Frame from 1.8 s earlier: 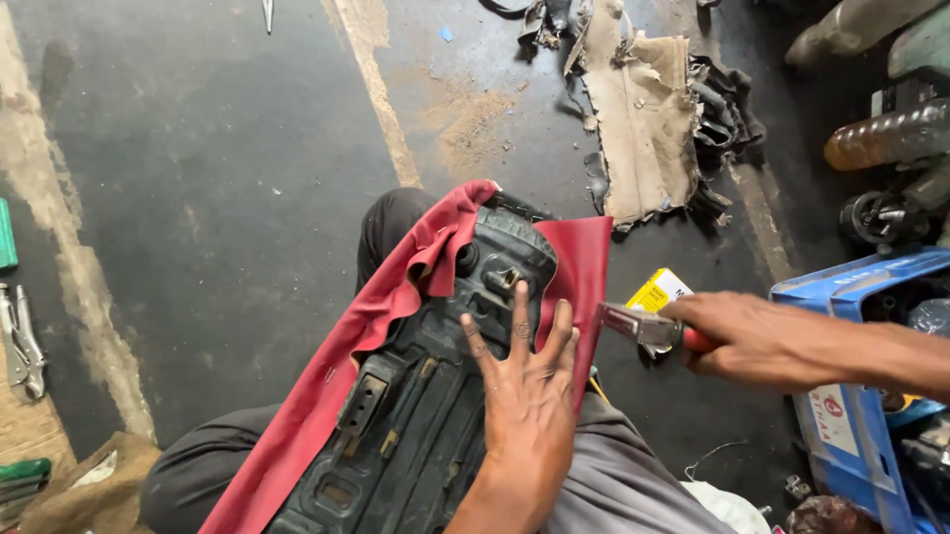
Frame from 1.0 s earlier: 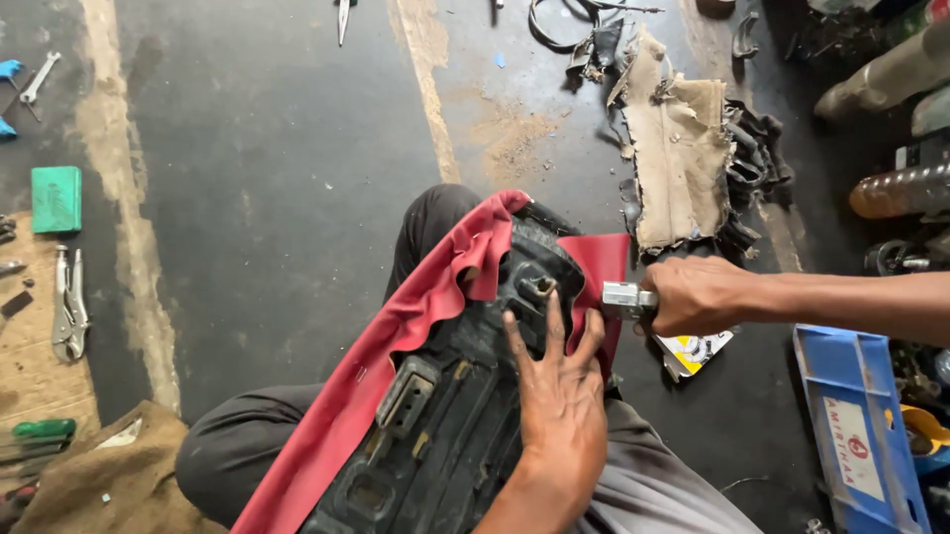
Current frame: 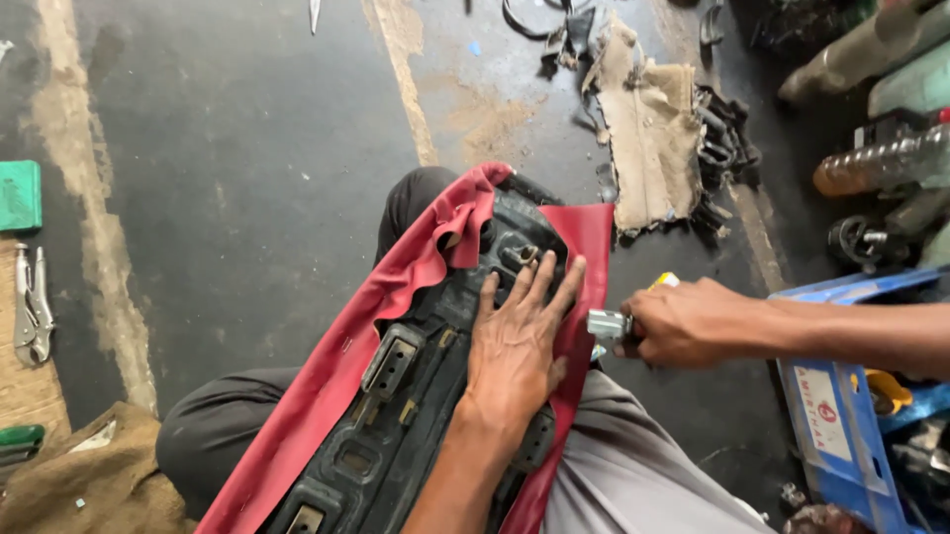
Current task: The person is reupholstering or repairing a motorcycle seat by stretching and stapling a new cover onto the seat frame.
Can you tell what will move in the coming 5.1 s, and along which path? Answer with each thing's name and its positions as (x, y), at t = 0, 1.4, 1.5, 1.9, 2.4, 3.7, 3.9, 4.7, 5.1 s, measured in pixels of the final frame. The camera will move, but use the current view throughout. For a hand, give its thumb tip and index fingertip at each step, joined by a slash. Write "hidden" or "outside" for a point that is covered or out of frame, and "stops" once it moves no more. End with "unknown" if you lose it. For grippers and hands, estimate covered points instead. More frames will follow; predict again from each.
motorcycle seat with red and black cover: (413, 415) (409, 412) (413, 428) (406, 424) (408, 421) (439, 416) (440, 414) (416, 413) (419, 420)
metal staple gun with red handle: (617, 326) (593, 358) (609, 366) (644, 430) (594, 415) (596, 439) (592, 443) (610, 407) (567, 415)
left hand: (557, 365)/(578, 255) (550, 312)/(564, 247) (553, 317)/(566, 246) (555, 319)/(565, 245) (533, 316)/(569, 249) (339, 284)/(300, 280) (332, 287)/(334, 319) (321, 328)/(313, 357) (325, 337)/(318, 361)
right hand: (626, 360)/(638, 340) (612, 390)/(606, 357) (622, 392)/(621, 374) (682, 474)/(643, 418) (587, 454)/(617, 429) (610, 473)/(608, 440) (611, 477)/(591, 431) (628, 453)/(606, 414) (578, 445)/(574, 410)

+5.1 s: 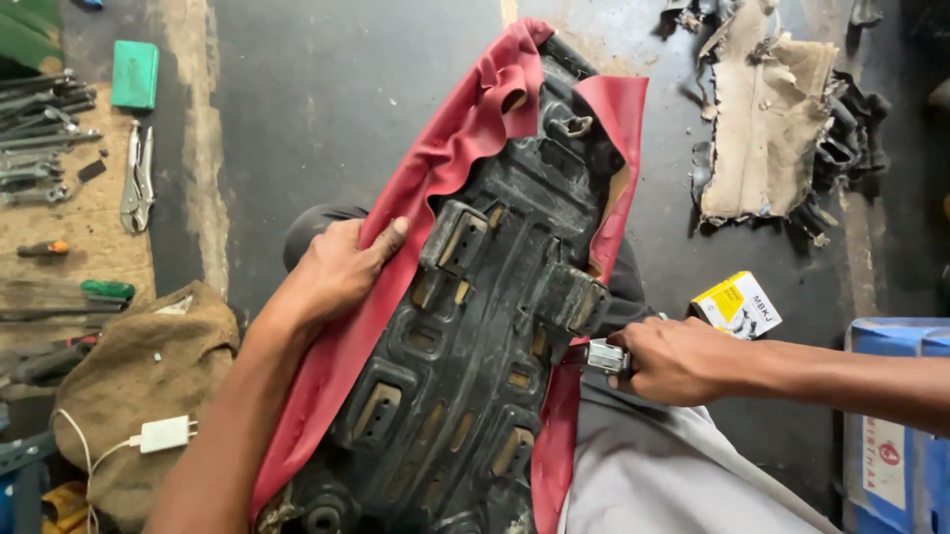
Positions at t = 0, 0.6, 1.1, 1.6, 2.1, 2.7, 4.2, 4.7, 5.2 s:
motorcycle seat with red and black cover: (468, 323) (465, 328) (470, 329) (468, 329) (468, 328) (459, 319) (537, 173) (514, 87) outside
metal staple gun with red handle: (610, 357) (689, 348) (690, 309) (629, 305) (630, 306) (730, 274) hidden hidden hidden
left hand: (401, 221)/(387, 250) (384, 228)/(383, 278) (383, 229)/(380, 273) (379, 225)/(377, 273) (373, 224)/(381, 269) (359, 225)/(369, 265) (340, 221)/(338, 220) outside outside
right hand: (616, 385)/(617, 357) (709, 390)/(685, 342) (708, 355)/(674, 309) (664, 315)/(649, 303) (652, 329)/(639, 301) (751, 310)/(752, 293) (901, 190)/(942, 143) unknown

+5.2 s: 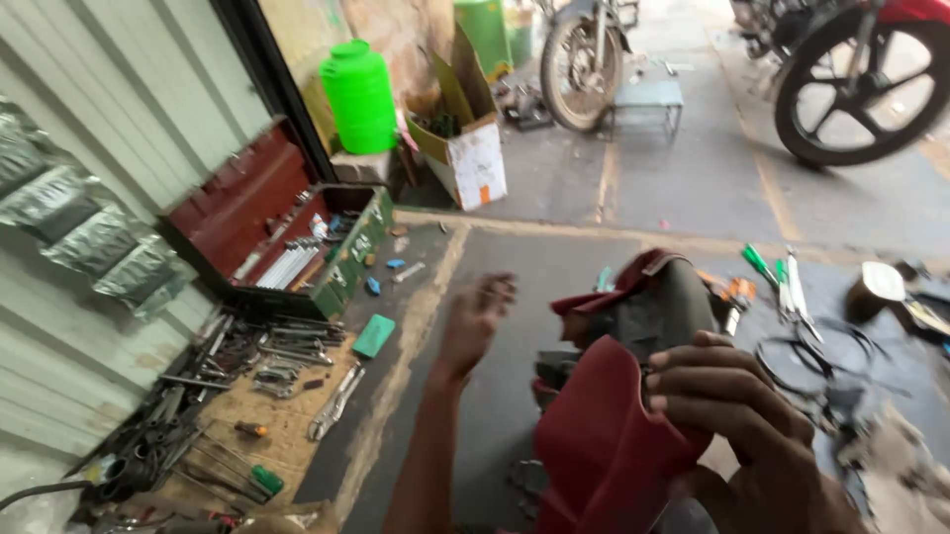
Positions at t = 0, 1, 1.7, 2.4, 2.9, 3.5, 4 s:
motorcycle seat with red and black cover: (616, 423) (577, 378) (581, 401) (574, 408) (572, 410) (593, 404) (609, 414)
left hand: (520, 301)/(530, 291) (536, 393)/(516, 411) (549, 425)/(535, 447) (523, 492)/(518, 486) unknown
right hand: (672, 491)/(663, 421) (556, 472)/(617, 408) (604, 477)/(590, 430) (563, 509)/(593, 439) (635, 457)/(590, 410) (634, 442)/(605, 410) (663, 448)/(628, 415)

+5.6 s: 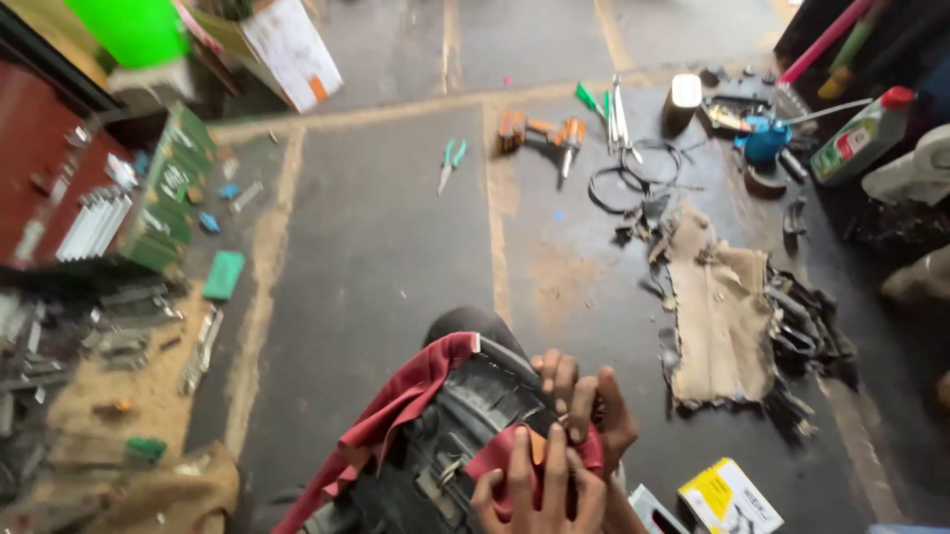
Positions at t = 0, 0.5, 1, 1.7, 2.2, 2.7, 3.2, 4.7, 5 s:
motorcycle seat with red and black cover: (438, 467) (412, 482) (415, 475) (397, 481) (393, 491) (381, 495) (379, 497) (363, 493) (378, 503)
metal staple gun with red handle: (656, 513) (656, 513) outside (663, 517) (623, 487) (628, 471) (629, 480) (621, 471) (697, 500)
right hand: (596, 372)/(566, 419) (606, 405)/(580, 446) outside/(638, 518) outside/(634, 482) (648, 499)/(645, 478) (617, 485)/(642, 471) (613, 488)/(629, 462) (592, 507)/(632, 490) outside/(687, 509)

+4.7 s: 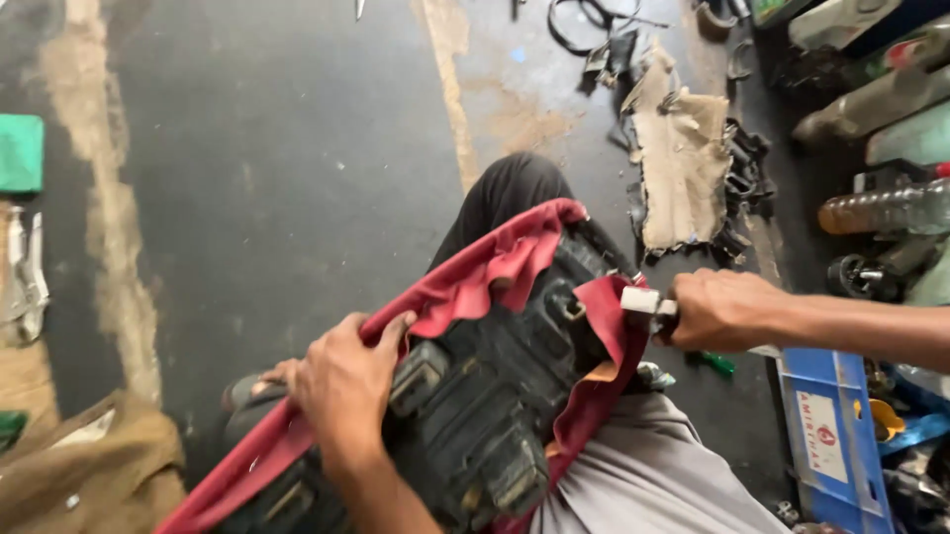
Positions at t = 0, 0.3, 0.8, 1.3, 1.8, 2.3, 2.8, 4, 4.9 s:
motorcycle seat with red and black cover: (453, 408) (465, 410) (479, 407) (565, 390) (519, 389) (505, 396) (461, 389) (530, 400) (636, 387)
metal staple gun with red handle: (655, 306) (711, 310) (655, 356) (680, 349) (749, 314) (697, 302) (688, 296) (685, 365) hidden
left hand: (407, 324)/(363, 332) (408, 325)/(374, 342) (408, 323)/(379, 320) (674, 325)/(669, 274) (676, 357)/(666, 303) (634, 287)/(602, 266) (524, 278)/(460, 272) (471, 271)/(448, 294) (544, 361)/(514, 360)
right hand: (668, 343)/(688, 319) (756, 343)/(715, 319) (650, 385)/(655, 356) (688, 350)/(679, 350) (799, 343)/(783, 331) (739, 302)/(736, 305) (709, 313)/(719, 289) (676, 397)/(684, 364) (738, 269)/(692, 265)

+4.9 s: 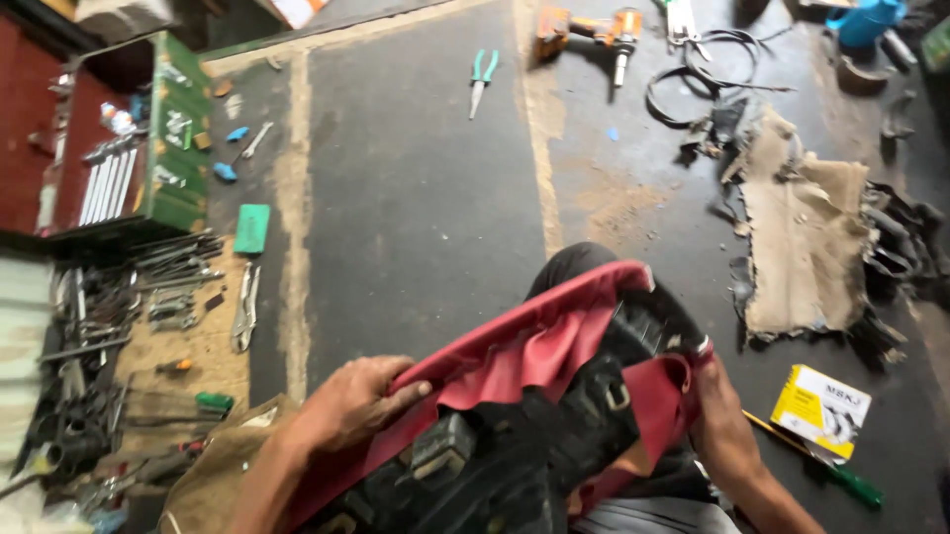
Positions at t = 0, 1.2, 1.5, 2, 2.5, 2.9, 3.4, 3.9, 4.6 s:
motorcycle seat with red and black cover: (497, 430) (401, 380) (382, 365) (384, 375) (360, 382) (360, 382) (360, 382) (387, 352) (237, 278)
left hand: (424, 383)/(418, 380) (304, 403)/(299, 369) (334, 416)/(314, 375) (349, 469)/(356, 459) (375, 533)/(379, 506) (406, 510)/(406, 494) (341, 441)/(332, 429) (329, 321)/(337, 343) (156, 318)/(115, 292)
right hand: (712, 366)/(679, 352) (448, 309)/(441, 266) (452, 337)/(440, 290) (505, 350)/(509, 334) (557, 387)/(544, 361) (537, 386)/(529, 368) (498, 328)/(501, 309) (429, 279)/(437, 288) (360, 186)/(365, 110)

